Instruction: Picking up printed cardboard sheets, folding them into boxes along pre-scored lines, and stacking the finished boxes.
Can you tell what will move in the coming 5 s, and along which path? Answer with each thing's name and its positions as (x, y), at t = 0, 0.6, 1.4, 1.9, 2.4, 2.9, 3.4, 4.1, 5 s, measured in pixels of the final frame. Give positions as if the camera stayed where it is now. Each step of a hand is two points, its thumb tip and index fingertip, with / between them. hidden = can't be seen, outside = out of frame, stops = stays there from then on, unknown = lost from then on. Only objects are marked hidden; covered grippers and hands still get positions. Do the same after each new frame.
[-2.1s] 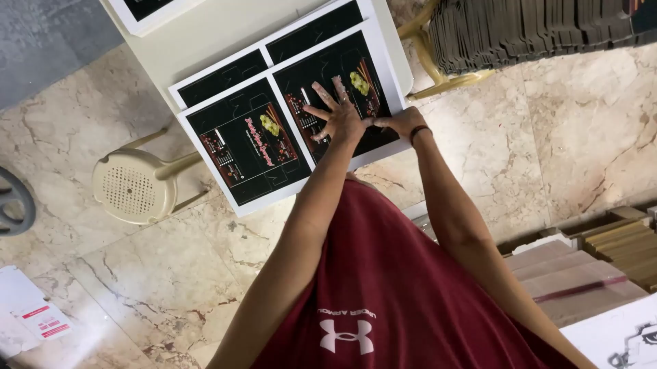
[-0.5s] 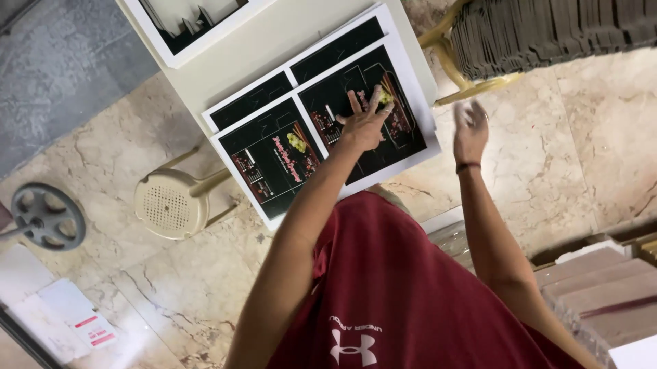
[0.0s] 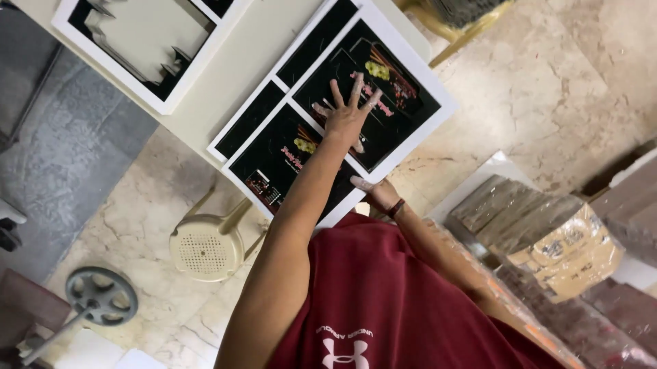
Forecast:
black printed box blanks: (284, 169) (292, 168) (294, 167) (295, 163) (303, 168) (295, 170) (305, 177) stops
black printed box blanks: (370, 97) (369, 100) (368, 94) (370, 91) (376, 96) (372, 96) (360, 100) (358, 105) (357, 107)
left hand: (356, 149)/(378, 92) (377, 149)/(388, 92) (405, 124)/(390, 73) (397, 121)/(398, 74) (392, 120)/(399, 80) (344, 97)/(340, 76) (266, 144)/(256, 131) (284, 174)/(266, 142) (328, 209)/(337, 169)
right hand: (346, 177)/(352, 174) (371, 166)/(374, 180) (398, 135)/(400, 145) (398, 124)/(395, 131) (408, 128)/(409, 130) (407, 126)/(409, 135) (333, 196)/(352, 191) (316, 229)/(325, 220) (334, 209)/(333, 214)

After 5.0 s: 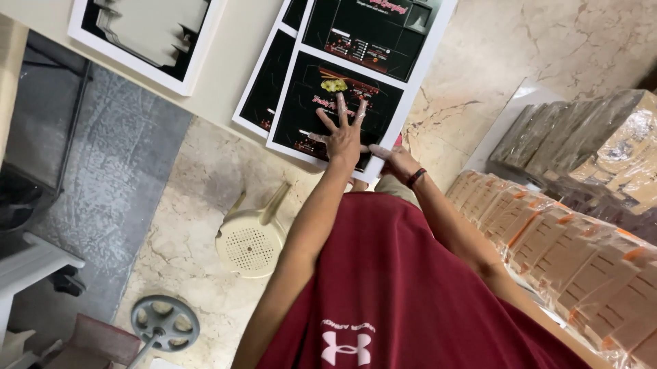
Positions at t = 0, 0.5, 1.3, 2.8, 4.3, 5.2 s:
printed cardboard sheets with white border: (352, 67) (351, 71) (346, 70) (358, 64) (319, 81) (326, 74)
black printed box blanks: (335, 115) (335, 116) (331, 115) (346, 116) (351, 42) (362, 29)
black printed box blanks: (370, 26) (372, 20) (369, 17) (379, 3) (287, 124) (297, 115)
left hand: (362, 149)/(363, 101) (380, 122)/(344, 85) (358, 128)/(376, 100) (336, 82)/(346, 72) (399, 155)/(401, 150) (422, 17)/outside
right hand: (368, 146)/(368, 155) (378, 134)/(380, 142) (363, 126)/(374, 132) (383, 115)/(388, 129) (392, 18)/outside (428, 32)/(440, 41)

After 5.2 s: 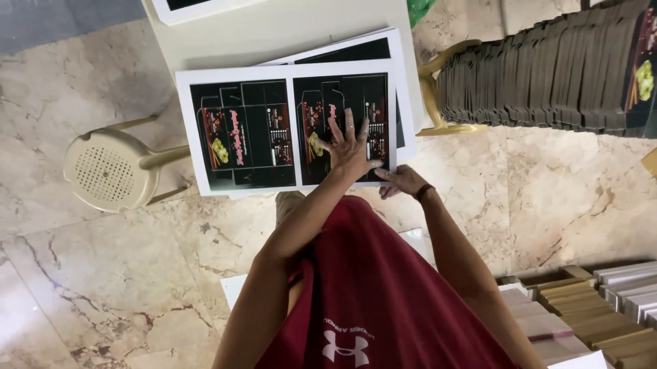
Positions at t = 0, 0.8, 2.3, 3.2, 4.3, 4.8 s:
printed cardboard sheets with white border: (294, 129) (299, 122) (304, 134) (306, 136) (300, 127) (296, 127)
black printed box blanks: (343, 128) (349, 118) (356, 118) (356, 116) (354, 123) (370, 140)
black printed box blanks: (244, 136) (248, 138) (254, 145) (256, 152) (252, 150) (246, 147)
left hand: (380, 164)/(365, 122) (349, 169)/(379, 131) (338, 158)/(372, 143) (377, 189)/(386, 153) (377, 186)/(364, 173) (380, 181)/(373, 165)
right hand: (377, 173)/(381, 183) (370, 160)/(359, 169) (350, 165)/(350, 182) (408, 161)/(401, 169) (396, 155)/(392, 161) (398, 159)/(395, 165)

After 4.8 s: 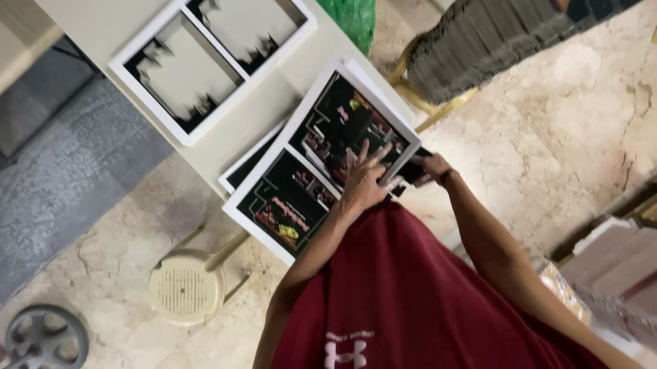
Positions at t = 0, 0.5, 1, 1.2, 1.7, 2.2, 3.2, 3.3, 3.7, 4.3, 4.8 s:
printed cardboard sheets with white border: (315, 173) (326, 171) (338, 165) (338, 165) (338, 165) (327, 173) (325, 176) (321, 176) (331, 168) stops
black printed box blanks: (380, 156) (518, 147) outside outside outside outside hidden hidden hidden hidden hidden
black printed box blanks: (284, 208) (297, 206) (299, 196) (299, 196) (299, 196) (294, 210) (296, 202) (293, 202) (303, 198) stops
left hand: (401, 180)/(390, 171) (431, 166)/(406, 134) outside outside outside (346, 159)/(319, 148) (332, 205)/(284, 202) (331, 206)/(286, 201) (320, 225)/(314, 194) (324, 228)/(332, 193) (327, 229)/(335, 191)
right hand: (410, 158)/(411, 165) (555, 141)/(543, 160) outside outside outside (582, 94)/(548, 97) (343, 214)/(344, 211) (335, 220)/(339, 222) (349, 203)/(352, 225) (330, 231)/(344, 249) (327, 233)/(334, 253)

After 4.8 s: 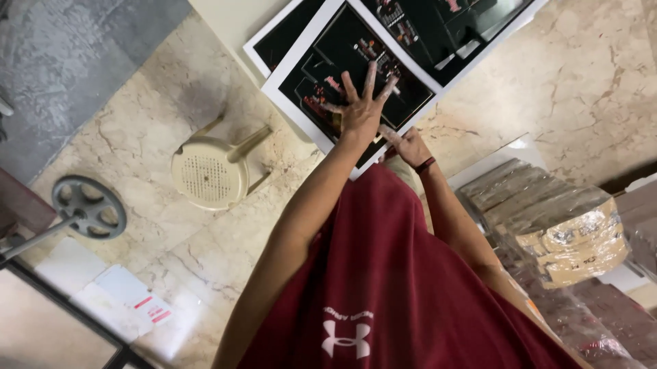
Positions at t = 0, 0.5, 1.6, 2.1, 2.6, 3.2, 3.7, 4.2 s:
printed cardboard sheets with white border: (397, 48) (397, 46) (400, 54) outside outside outside outside outside
left hand: (375, 126)/(394, 77) (341, 148)/(303, 151) (339, 138)/(316, 139) (280, 73)/(246, 88) outside outside (266, 13)/(210, 18) (343, 113)/(344, 113)
right hand: (380, 131)/(383, 156) (534, 29)/(546, 22) outside outside outside outside outside (410, 61)/(407, 38)

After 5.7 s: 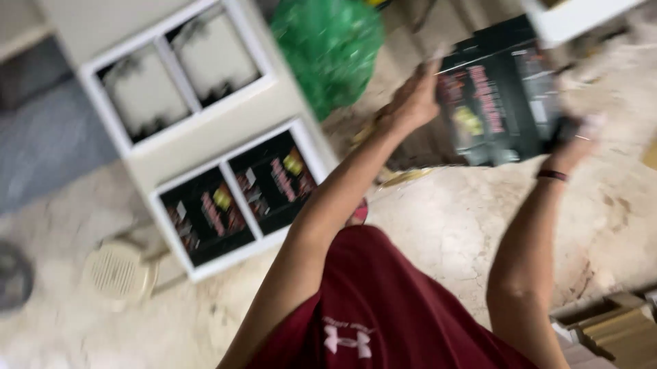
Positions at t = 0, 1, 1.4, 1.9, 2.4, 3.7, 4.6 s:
black printed box blanks: (500, 97) (432, 146) stops
printed cardboard sheets with white border: (241, 200) (237, 206) (238, 205) (237, 206) (237, 206) (226, 226) (233, 225)
left hand: (429, 99)/(441, 45) (192, 271)/(176, 267) (190, 264)/(174, 259) (182, 266)/(173, 259) (183, 259)/(172, 256) (171, 285)/(175, 282) (306, 213)/(268, 186)
right hand: (596, 118)/(591, 125) (331, 200)/(342, 198) (331, 199)/(341, 194) (328, 204)/(342, 194) (325, 203)/(338, 198) (322, 229)/(326, 231) (309, 220)/(320, 228)

